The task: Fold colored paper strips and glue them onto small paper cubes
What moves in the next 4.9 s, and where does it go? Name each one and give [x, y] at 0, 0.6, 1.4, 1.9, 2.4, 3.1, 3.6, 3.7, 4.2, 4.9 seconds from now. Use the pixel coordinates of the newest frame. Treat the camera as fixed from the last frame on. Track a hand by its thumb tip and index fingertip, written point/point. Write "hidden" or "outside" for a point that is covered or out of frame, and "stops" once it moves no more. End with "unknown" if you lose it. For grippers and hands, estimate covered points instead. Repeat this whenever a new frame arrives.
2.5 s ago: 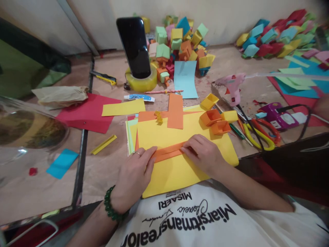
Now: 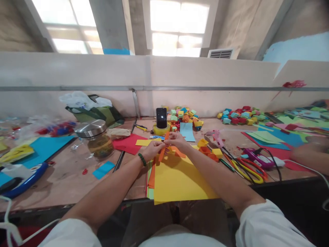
narrow folded orange paper strip: [164, 147] [167, 144] [166, 150] [167, 146] [159, 135] [160, 134] [162, 133] [162, 133] [163, 133] [173, 136]
left hand: [170, 143]/[170, 148] [168, 145]/[169, 148] [171, 147]/[169, 152] [171, 147]/[170, 151] [166, 143]/[163, 143] [166, 144]/[164, 142] [168, 144]/[167, 144] [168, 145]/[167, 145] [168, 144]/[165, 140] [170, 148]/[169, 150]
right hand: [164, 141]/[166, 137] [168, 139]/[171, 133] [169, 134]/[175, 137] [166, 140]/[169, 134] [165, 145]/[162, 145] [162, 144]/[164, 147] [163, 147]/[168, 146] [163, 148]/[167, 144] [163, 145]/[168, 140] [164, 146]/[167, 147]

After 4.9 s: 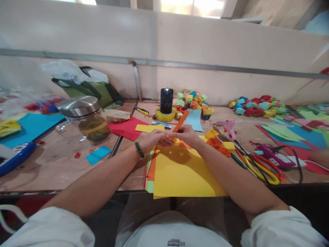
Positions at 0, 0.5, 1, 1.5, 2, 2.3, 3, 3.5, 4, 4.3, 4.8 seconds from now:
narrow folded orange paper strip: [179, 123] [177, 125] [171, 144] [167, 146] [164, 148] [168, 114] [181, 134] [176, 142] [167, 141] [169, 134] [168, 126]
left hand: [175, 137]/[173, 140] [175, 139]/[172, 141] [170, 130]/[169, 132] [168, 133]/[172, 120] [173, 135]/[170, 118] [171, 130]/[171, 126] [168, 135]/[174, 135] [169, 133]/[169, 137] [168, 132]/[170, 134] [168, 134]/[172, 135] [159, 120]/[169, 121]
right hand: [168, 135]/[171, 136] [168, 135]/[168, 136] [171, 135]/[164, 133] [169, 129]/[172, 133] [169, 132]/[173, 135] [175, 122]/[177, 126] [171, 134]/[170, 134] [171, 137]/[164, 136] [170, 135]/[165, 135] [170, 131]/[170, 132] [177, 119]/[180, 125]

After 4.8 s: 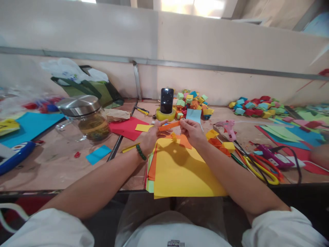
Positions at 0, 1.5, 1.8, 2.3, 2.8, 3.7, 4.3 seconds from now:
narrow folded orange paper strip: [169, 126] [175, 140] [178, 137] [175, 140] [174, 142] [169, 137] [172, 129]
left hand: [160, 120]/[170, 121] [171, 132]/[175, 135] [172, 134]/[172, 138] [172, 132]/[171, 138] [171, 129]/[174, 131] [168, 126]/[170, 117] [167, 136]/[170, 138]
right hand: [178, 120]/[181, 126] [172, 136]/[167, 137] [172, 133]/[168, 132] [174, 136]/[165, 135] [174, 139]/[165, 132] [175, 129]/[177, 130] [168, 137]/[169, 132]

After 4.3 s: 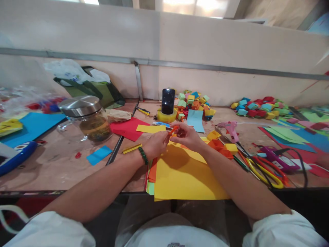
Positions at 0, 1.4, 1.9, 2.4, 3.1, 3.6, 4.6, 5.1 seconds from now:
narrow folded orange paper strip: [173, 130] [168, 135] [173, 136] [176, 123] [177, 137] [170, 136] [173, 139] [176, 134]
left hand: [168, 137]/[171, 139] [167, 133]/[171, 137] [173, 135]/[175, 140] [169, 125]/[174, 125] [169, 138]/[170, 141] [167, 136]/[168, 145] [174, 138]/[175, 140] [175, 135]/[179, 132]
right hand: [169, 138]/[170, 133] [169, 139]/[167, 134] [172, 132]/[174, 135] [180, 122]/[180, 127] [172, 135]/[172, 138] [171, 138]/[171, 143] [172, 133]/[172, 136] [176, 126]/[179, 131]

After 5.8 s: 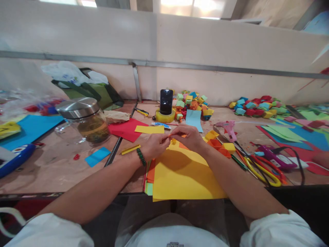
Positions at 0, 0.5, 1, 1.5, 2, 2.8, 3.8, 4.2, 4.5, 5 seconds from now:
narrow folded orange paper strip: [170, 137] [167, 135] [168, 135] [170, 137] [173, 140] [183, 131] [182, 145] [183, 141] [184, 138] [186, 132]
wide orange paper strip: [185, 142] [185, 142] [185, 142] [185, 142] [185, 142] [185, 142] [185, 142] [182, 135] [199, 132] [187, 162]
left hand: [169, 139]/[168, 147] [173, 134]/[170, 139] [170, 139]/[172, 139] [172, 142]/[178, 141] [177, 139]/[175, 142] [150, 133]/[154, 125] [145, 135]/[142, 131] [150, 134]/[147, 128] [148, 135]/[149, 128] [146, 125]/[146, 126]
right hand: [172, 135]/[171, 135] [170, 137]/[167, 139] [170, 133]/[170, 132] [168, 137]/[170, 138] [169, 132]/[169, 136] [188, 130]/[187, 133] [184, 148]/[181, 145] [189, 137]/[183, 128] [211, 134]/[208, 127] [201, 160]/[197, 153]

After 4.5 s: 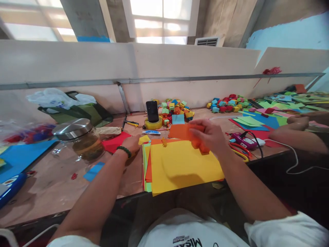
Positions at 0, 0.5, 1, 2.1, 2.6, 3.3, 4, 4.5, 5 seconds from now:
wide orange paper strip: [181, 132] [183, 157] hidden [160, 125] [162, 129] [172, 135] [167, 135] [170, 134] [173, 137]
wide yellow paper strip: [143, 139] [138, 139] [168, 156] [151, 125] hidden hidden hidden hidden hidden
large yellow paper sheet: [182, 163] [182, 163] [182, 163] [182, 167] [174, 160] stops
left hand: [142, 144]/[141, 137] [138, 135]/[138, 136] [178, 149]/[173, 151] [151, 133]/[146, 133] [156, 138]/[153, 139] [163, 146]/[158, 149] stops
right hand: [189, 132]/[187, 127] [188, 155]/[185, 150] [180, 151]/[184, 152] [191, 195]/[184, 164] [184, 180]/[177, 155] [181, 149]/[182, 148] [184, 148]/[186, 147] [185, 145]/[187, 146] [187, 146]/[189, 146]

